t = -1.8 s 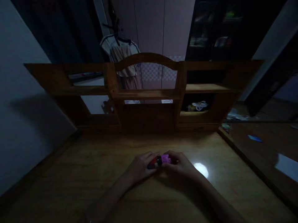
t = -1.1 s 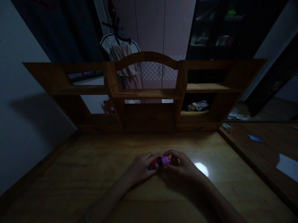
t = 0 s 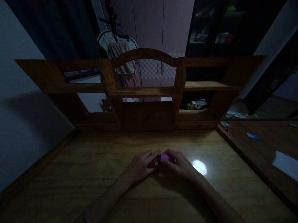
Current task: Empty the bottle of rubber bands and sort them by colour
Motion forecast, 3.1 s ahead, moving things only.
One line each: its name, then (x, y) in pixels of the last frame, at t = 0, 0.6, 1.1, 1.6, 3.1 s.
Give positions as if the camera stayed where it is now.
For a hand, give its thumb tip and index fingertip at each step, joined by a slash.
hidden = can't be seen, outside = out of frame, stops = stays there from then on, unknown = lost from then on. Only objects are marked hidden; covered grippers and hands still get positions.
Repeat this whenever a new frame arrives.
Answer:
clear bottle of coloured rubber bands: (153, 162) (154, 162) (156, 164) (159, 156) (200, 153)
pink bottle cap: (165, 158) (165, 159) (166, 161) (178, 150) (194, 140)
left hand: (156, 167)/(160, 152) (157, 167)/(161, 152) (157, 168)/(162, 154) (158, 166)/(156, 144) (155, 160)/(159, 148)
right hand: (164, 160)/(165, 161) (162, 165)/(163, 161) (162, 167)/(164, 165) (171, 147)/(175, 156) (192, 149)/(202, 153)

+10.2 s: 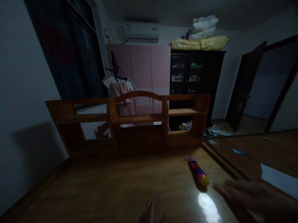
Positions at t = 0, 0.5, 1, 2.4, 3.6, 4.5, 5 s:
clear bottle of coloured rubber bands: (200, 174) (193, 169) (153, 175) (155, 173) (155, 172) (155, 174) (154, 176)
pink bottle cap: (192, 161) (187, 160) (142, 175) (144, 166) (146, 163) (145, 165) (143, 167)

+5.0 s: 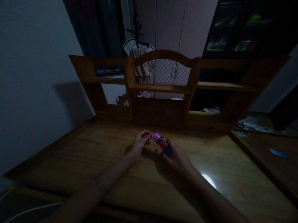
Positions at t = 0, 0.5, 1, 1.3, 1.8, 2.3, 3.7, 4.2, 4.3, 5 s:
clear bottle of coloured rubber bands: (166, 147) (169, 144) (167, 146) (164, 157) (163, 160) (161, 153) (163, 151) (167, 148) stops
pink bottle cap: (156, 137) (160, 133) (158, 134) (156, 136) (154, 140) (151, 143) (153, 144) (157, 136) stops
left hand: (152, 135)/(151, 134) (156, 136)/(157, 132) (158, 137)/(158, 130) (157, 139)/(158, 145) (154, 140)/(155, 149) (151, 134)/(153, 143) (155, 137)/(154, 146) (159, 142)/(159, 131) (159, 141)/(160, 132) (160, 140)/(160, 136)
right hand: (164, 153)/(164, 143) (167, 151)/(168, 141) (165, 152)/(165, 143) (163, 156)/(159, 161) (162, 159)/(158, 163) (159, 160)/(159, 153) (164, 159)/(162, 150) (166, 154)/(166, 146) stops

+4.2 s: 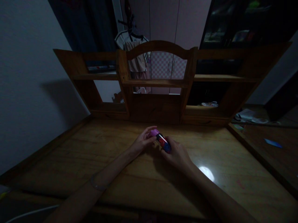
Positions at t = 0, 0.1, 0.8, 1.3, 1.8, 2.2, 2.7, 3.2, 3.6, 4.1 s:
pink bottle cap: (154, 133) (154, 133) (153, 134) (155, 132) (154, 133) (153, 133) (153, 133) (153, 133) (148, 136) (148, 135)

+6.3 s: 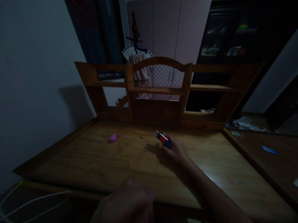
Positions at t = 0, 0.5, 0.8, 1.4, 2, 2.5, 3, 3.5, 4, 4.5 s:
clear bottle of coloured rubber bands: (165, 141) (165, 141) (164, 141) (160, 144) (136, 133) (118, 133) (112, 128) (108, 130) (107, 127) (108, 127)
pink bottle cap: (113, 138) (113, 138) (113, 138) (113, 138) (112, 139) (97, 142) (79, 146) stops
right hand: (165, 147)/(165, 137) (164, 147)/(164, 138) (163, 147)/(163, 138) (160, 150)/(160, 139) (136, 137)/(136, 130) (122, 135)/(118, 131) (119, 129)/(113, 125) (113, 129)/(107, 128) (133, 129)/(134, 124) (127, 137)/(125, 136)

